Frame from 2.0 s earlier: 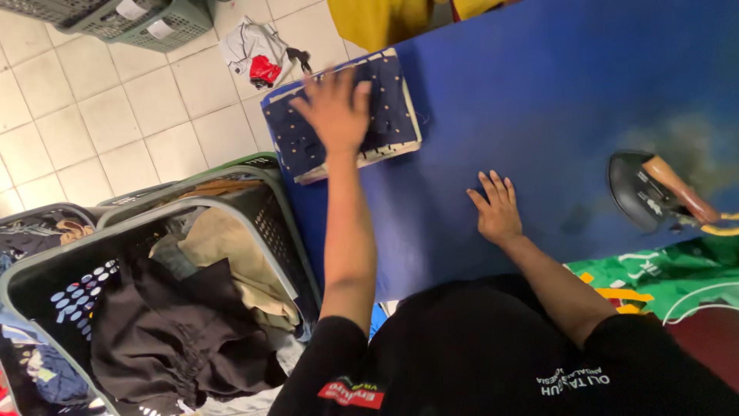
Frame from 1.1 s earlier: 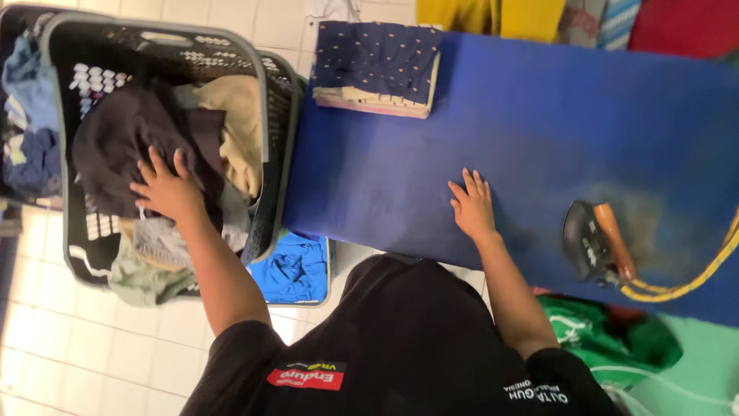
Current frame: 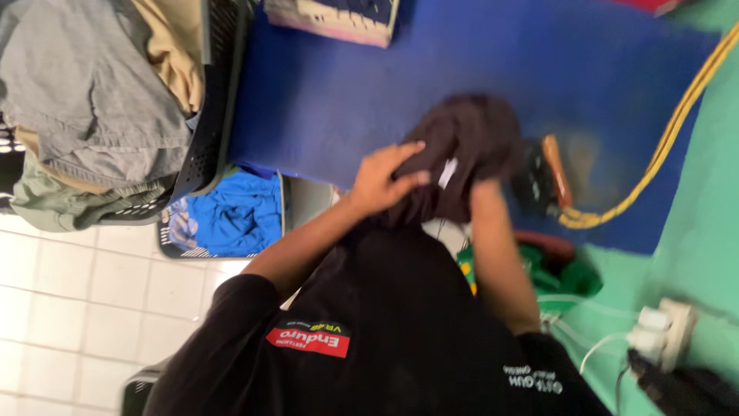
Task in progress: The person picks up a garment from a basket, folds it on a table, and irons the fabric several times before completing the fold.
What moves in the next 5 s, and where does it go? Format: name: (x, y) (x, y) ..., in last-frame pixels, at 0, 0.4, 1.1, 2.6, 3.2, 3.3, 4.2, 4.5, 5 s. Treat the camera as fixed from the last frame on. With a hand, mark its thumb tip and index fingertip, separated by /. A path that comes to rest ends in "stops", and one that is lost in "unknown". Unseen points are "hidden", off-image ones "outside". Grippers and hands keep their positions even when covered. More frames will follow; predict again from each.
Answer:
dark brown shorts: (456, 156) (412, 137) (407, 143) (429, 153) (499, 130) (471, 142) (457, 135) (455, 136) (457, 187)
left hand: (421, 184)/(417, 147) (370, 144)/(363, 134) (391, 144)/(384, 129) (389, 110)/(402, 111) (448, 161)/(460, 182) (430, 162)/(430, 156) (456, 168)/(471, 152) (463, 222)/(481, 222) (421, 171)/(434, 161)
right hand: (487, 112)/(485, 102) (439, 170)/(458, 153) (423, 184)/(424, 176) (421, 141)/(414, 120) (511, 173)/(504, 134) (526, 169)/(501, 140) (432, 155)/(431, 137) (454, 125)/(456, 109) (442, 149)/(445, 135)

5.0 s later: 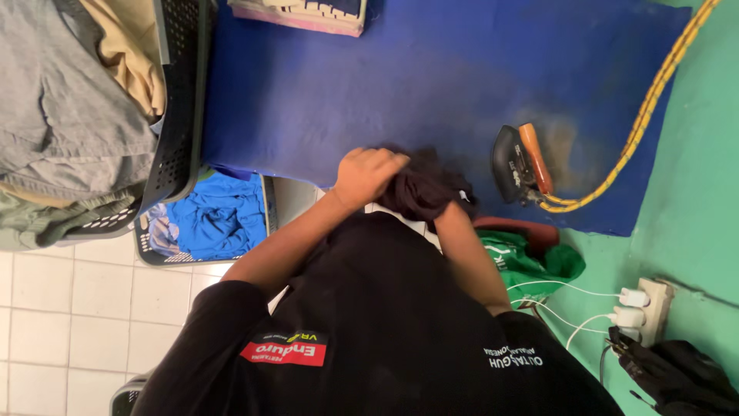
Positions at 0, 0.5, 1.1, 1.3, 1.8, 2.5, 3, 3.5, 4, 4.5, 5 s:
dark brown shorts: (425, 185) (417, 149) (446, 155) (459, 145) (395, 136) (414, 173) (391, 157) (390, 162) (390, 175) (393, 176) (395, 168)
left hand: (390, 169)/(402, 159) (392, 144)/(397, 121) (401, 163)/(392, 129) (377, 145)/(381, 115) (341, 103)/(347, 72) (327, 117)/(348, 114) (365, 161)/(360, 133) (360, 119)/(360, 100) (354, 137)/(350, 129) (360, 132)/(344, 129) (354, 117)/(348, 125)
right hand: (410, 145)/(412, 131) (456, 174)/(468, 154) (480, 165)/(491, 118) (522, 135)/(544, 102) (446, 178)/(447, 159) (510, 157)/(495, 154) (432, 172)/(436, 155) (429, 139)/(434, 129) (462, 162)/(463, 158) (468, 157)/(467, 156) (470, 151)/(466, 151)

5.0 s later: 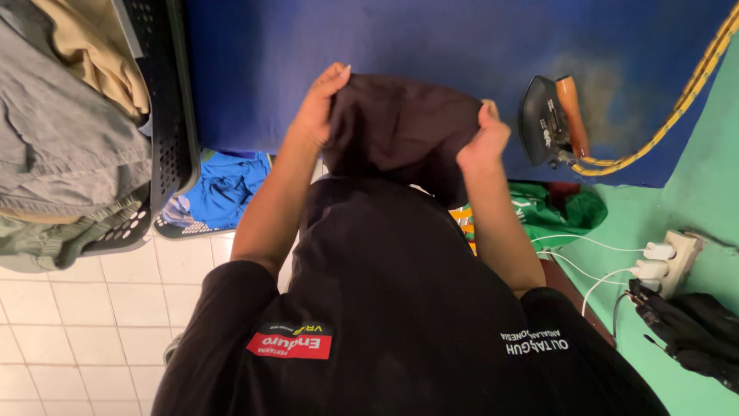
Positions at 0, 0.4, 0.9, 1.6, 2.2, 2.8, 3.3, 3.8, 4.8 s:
dark brown shorts: (398, 129) (409, 156) (397, 152) (437, 150) (480, 90) (486, 144) (491, 109) (504, 1) (427, 103)
left hand: (347, 72)/(341, 83) (420, 135)/(409, 136) (385, 103)/(388, 68) (392, 103)/(407, 82) (404, 97)/(394, 26) (420, 147)/(396, 100) (414, 83)/(422, 43) unknown
right hand: (485, 102)/(481, 103) (424, 134)/(425, 133) (408, 144)/(414, 137) (498, 155)/(507, 151) (544, 129)/(591, 120) (570, 146)/(591, 124) (588, 121)/(606, 101) (582, 53)/(577, 35) (480, 80)/(511, 60)

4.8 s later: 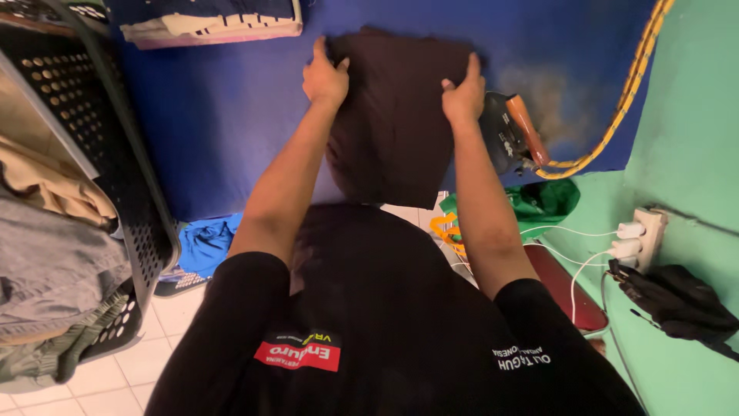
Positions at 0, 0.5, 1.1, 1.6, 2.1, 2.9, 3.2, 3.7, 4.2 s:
dark brown shorts: (395, 116) (394, 121) (398, 126) (398, 120) (397, 117) (414, 132) (413, 136) (416, 151) (422, 162)
left hand: (347, 60)/(326, 38) (311, 141)/(327, 135) (385, 58)/(382, 47) (370, 57)/(372, 38) (372, 59)/(372, 38) (438, 76)/(424, 63) (427, 75)/(425, 55) (397, 144)/(405, 130) (389, 176)/(410, 142)
right hand: (446, 83)/(475, 58) (417, 172)/(407, 167) (440, 78)/(452, 63) (453, 83)/(460, 71) (450, 65)/(439, 41) (469, 79)/(456, 58) (479, 80)/(480, 64) (460, 123)/(471, 112) (466, 116)/(466, 103)

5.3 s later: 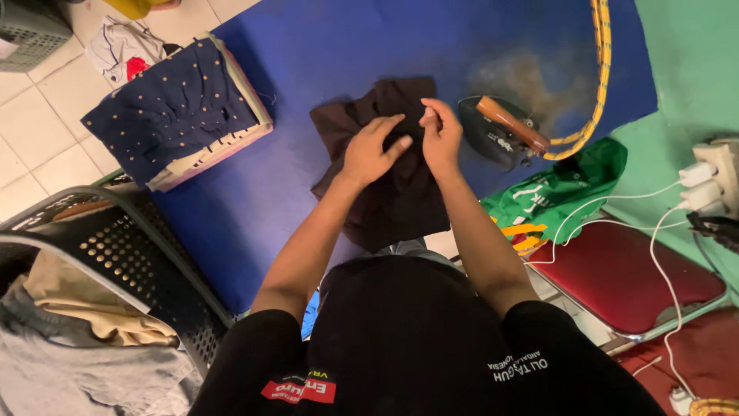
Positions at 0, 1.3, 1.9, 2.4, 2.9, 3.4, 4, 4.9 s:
dark brown shorts: (390, 168) (397, 154) (395, 154) (389, 152) (388, 156) (391, 156) (387, 151) (396, 150)
left hand: (404, 139)/(397, 116) (359, 149)/(355, 133) (345, 200)/(349, 187) (340, 134)/(322, 124) (335, 131)/(305, 113) (331, 128)/(309, 111) (324, 117)/(312, 105) (381, 125)/(380, 99)
right hand: (426, 110)/(423, 100) (462, 147)/(458, 115) (441, 148)/(433, 140) (411, 130)/(412, 108) (417, 122)/(423, 106) (427, 93)/(425, 68) (424, 78)/(425, 72) (399, 122)/(404, 96)

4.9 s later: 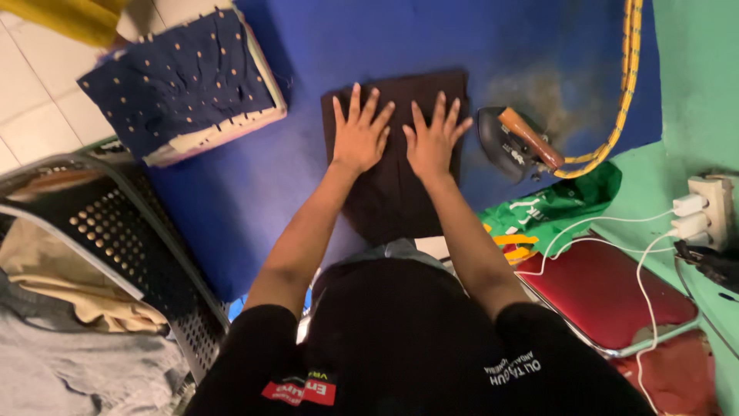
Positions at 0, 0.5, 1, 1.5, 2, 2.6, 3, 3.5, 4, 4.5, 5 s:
dark brown shorts: (395, 156) (388, 147) stops
black iron with wooden handle: (520, 142) (520, 142) (520, 142) (482, 155) (392, 173) (422, 125) (399, 111) (318, 179) (328, 185) (322, 134) (355, 156)
left hand: (386, 130)/(388, 103) (393, 128)/(397, 102) (367, 138)/(369, 119) (334, 222)/(327, 203) (266, 220)/(246, 208) (269, 218)/(251, 207) (272, 218)/(253, 206) (268, 220)/(250, 208) stops
right hand: (405, 130)/(413, 104) (403, 184)/(414, 158) (461, 150)/(482, 130) (485, 156)/(482, 135) (397, 169)/(399, 139) (419, 119)/(423, 89) (399, 104)/(406, 72) (334, 174)/(314, 150) (344, 180)/(325, 155) (332, 124)/(316, 101) (361, 146)/(349, 122)

